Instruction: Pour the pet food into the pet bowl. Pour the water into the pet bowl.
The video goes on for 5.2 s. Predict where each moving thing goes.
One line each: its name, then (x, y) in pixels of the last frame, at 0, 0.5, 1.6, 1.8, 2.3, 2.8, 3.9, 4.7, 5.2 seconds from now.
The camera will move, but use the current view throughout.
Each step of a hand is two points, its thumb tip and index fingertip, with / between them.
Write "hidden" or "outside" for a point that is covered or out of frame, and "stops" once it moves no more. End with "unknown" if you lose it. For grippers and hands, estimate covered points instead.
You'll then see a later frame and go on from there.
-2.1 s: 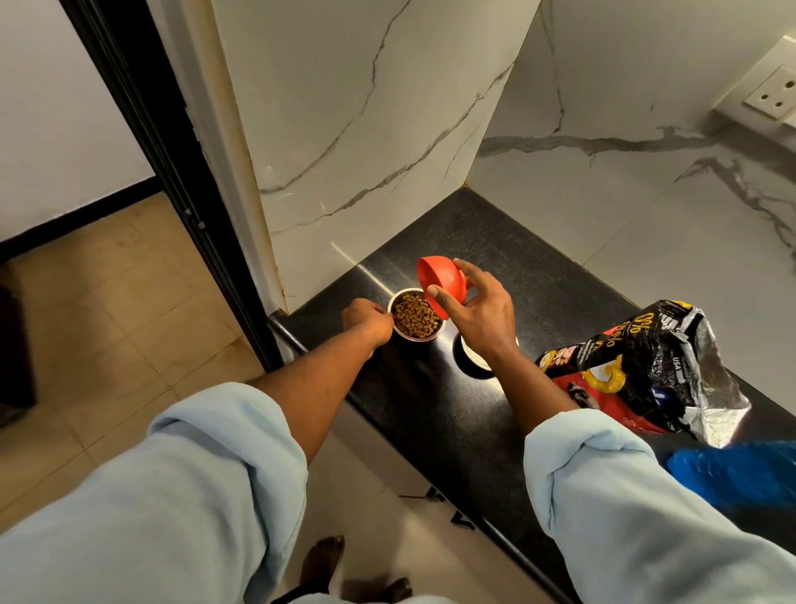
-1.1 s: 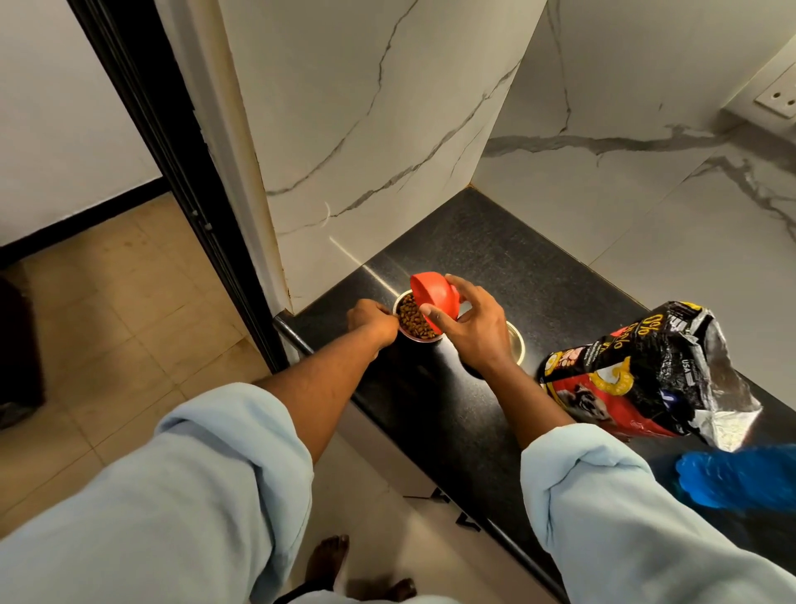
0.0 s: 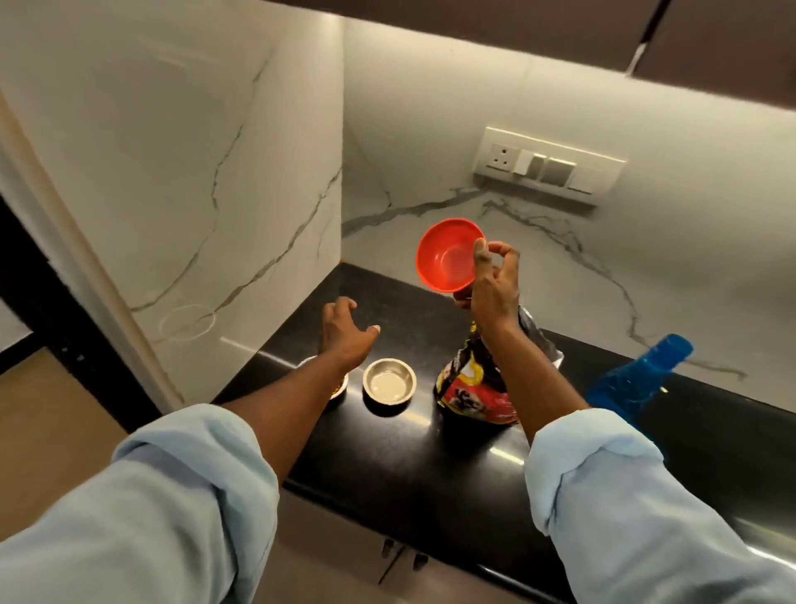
red plastic bowl: (450, 255) (529, 333) (527, 306) (524, 294) (528, 290) (535, 294) stops
black and red pet food bag: (485, 377) (485, 377) (501, 321) (502, 310) stops
blue plastic water bottle: (634, 384) (634, 384) (634, 384) (634, 384) (634, 384) (634, 384) (594, 386) (473, 379) (467, 385)
left hand: (377, 328)/(357, 310) (470, 396)/(451, 340) (482, 348)/(476, 321) (482, 333)/(479, 310) (483, 330)/(481, 308) (502, 390)/(481, 359) (484, 408)/(467, 391) (374, 398)/(366, 398) (370, 394)/(370, 393)
right hand: (483, 240)/(487, 250) (550, 307)/(553, 332) (491, 361)/(528, 338) (493, 349)/(526, 328) (501, 351)/(537, 327) (517, 427)/(525, 412) (565, 399)/(605, 368) (459, 409)/(454, 353) (441, 408)/(438, 358)

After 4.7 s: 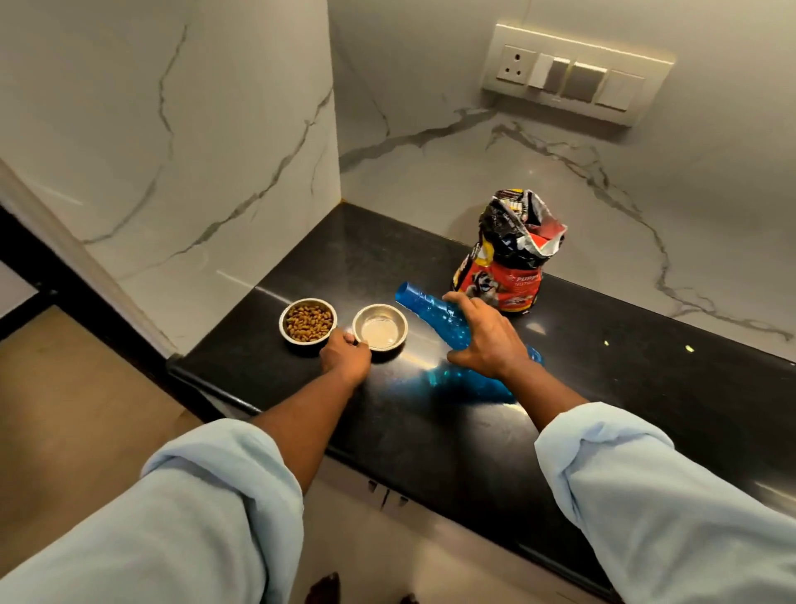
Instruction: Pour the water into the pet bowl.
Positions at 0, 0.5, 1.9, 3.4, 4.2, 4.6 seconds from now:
blue plastic water bottle: (463, 328) (460, 336) (470, 357) (458, 321) (582, 319) (594, 301)
left hand: (361, 343)/(354, 343) (358, 339)/(359, 338) (356, 354)/(358, 350) (363, 343)/(365, 348) (478, 331)/(469, 338) (481, 328)/(472, 336)
right hand: (446, 359)/(445, 299) (430, 356)/(432, 305) (443, 379)/(434, 327) (444, 354)/(453, 294) (556, 322)/(604, 292) (571, 301)/(619, 280)

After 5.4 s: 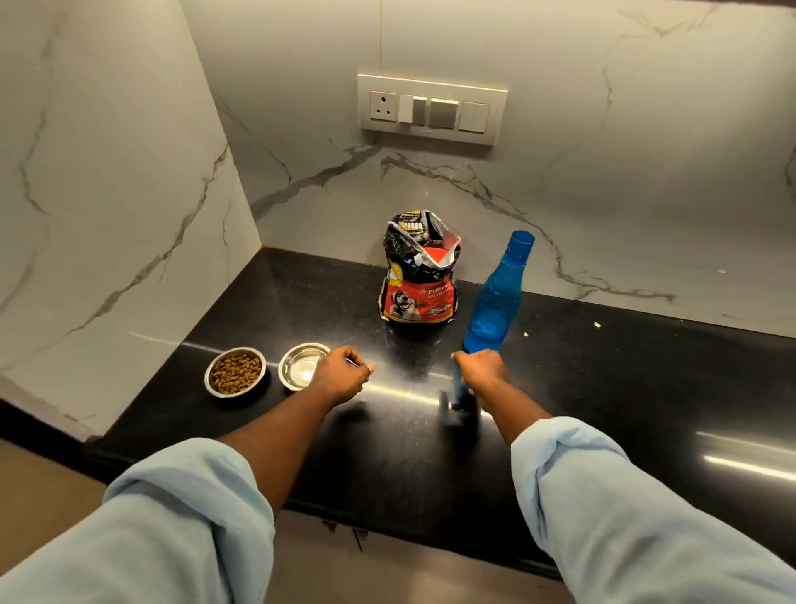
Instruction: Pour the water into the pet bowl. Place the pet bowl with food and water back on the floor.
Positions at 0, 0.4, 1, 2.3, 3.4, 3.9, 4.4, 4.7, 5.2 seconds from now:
steel bowl with kibble: (235, 372) (235, 372) (237, 372) (179, 425) outside outside outside outside outside
steel water bowl: (305, 367) (305, 367) (307, 366) (256, 404) outside outside outside outside outside
left hand: (368, 366)/(359, 369) (291, 385)/(283, 385) (213, 392)/(205, 395) (144, 450)/(144, 447) outside outside outside outside outside
right hand: (453, 352)/(462, 363) (365, 388)/(373, 383) (327, 372)/(335, 372) (283, 411)/(285, 398) outside outside outside outside outside

